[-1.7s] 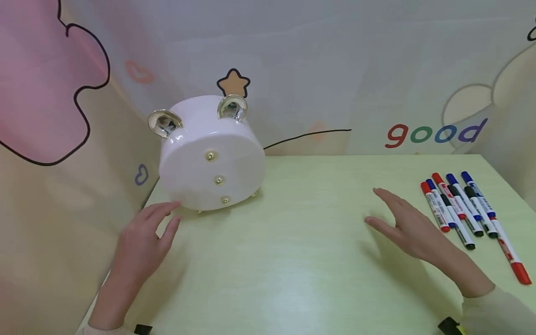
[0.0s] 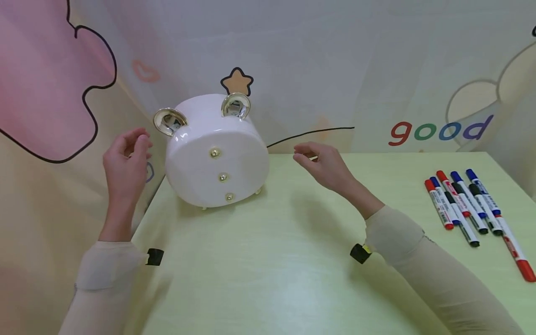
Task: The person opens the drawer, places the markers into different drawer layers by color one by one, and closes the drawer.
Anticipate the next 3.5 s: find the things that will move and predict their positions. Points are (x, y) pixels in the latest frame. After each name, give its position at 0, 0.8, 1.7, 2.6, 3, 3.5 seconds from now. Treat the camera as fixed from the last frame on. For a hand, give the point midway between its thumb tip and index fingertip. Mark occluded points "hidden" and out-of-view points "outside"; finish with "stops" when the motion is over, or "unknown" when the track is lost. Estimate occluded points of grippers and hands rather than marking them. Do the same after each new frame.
white bear-shaped drawer organizer: (217, 152) (217, 152) (217, 151) (231, 155) (245, 157) (263, 157)
white top drawer with gold knob: (215, 150) (215, 150) (216, 150) (231, 155) (246, 157) (265, 158)
left hand: (157, 134) (167, 121) (170, 120) (185, 124) (199, 126) (219, 126)
right hand: (295, 155) (275, 139) (261, 139) (276, 145) (290, 147) (308, 149)

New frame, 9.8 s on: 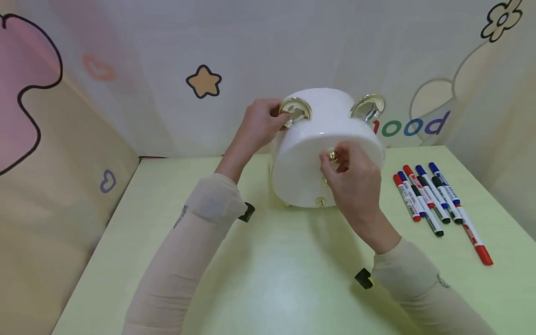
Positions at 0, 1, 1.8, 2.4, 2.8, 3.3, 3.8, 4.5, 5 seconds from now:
white top drawer with gold knob: (332, 153) (333, 160) (335, 171) (336, 178) (337, 180) stops
right hand: (328, 154) (331, 166) (336, 183) (338, 197) (340, 205) (340, 210) (341, 210) (372, 208) (409, 204)

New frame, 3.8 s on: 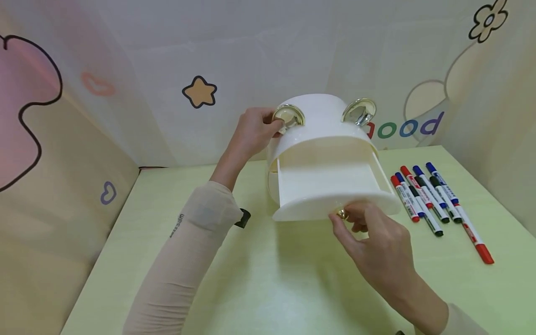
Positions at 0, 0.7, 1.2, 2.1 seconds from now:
right hand: (337, 213) (367, 210) (403, 204) (447, 190)

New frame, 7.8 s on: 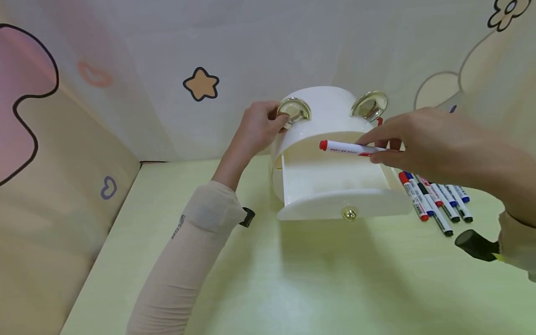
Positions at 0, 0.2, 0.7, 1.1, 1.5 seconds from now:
red-capped white marker: (364, 150) (356, 158) (344, 169) (344, 173) hidden
right hand: (362, 157) (352, 164) (340, 173) stops

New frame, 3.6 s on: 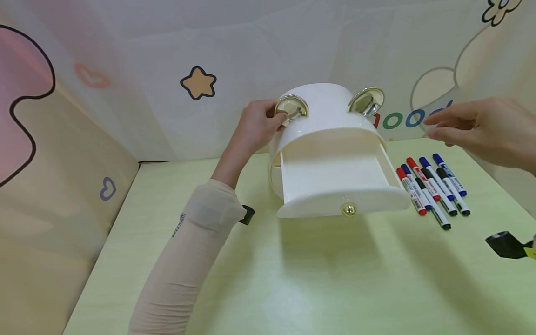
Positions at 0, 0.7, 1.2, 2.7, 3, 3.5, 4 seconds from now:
red-capped white marker: (411, 192) (411, 192) (411, 192) (411, 192) (409, 191) (405, 189) (404, 182)
right hand: (423, 132) (425, 149) (419, 160) (403, 188) (401, 188) (402, 191) (402, 193)

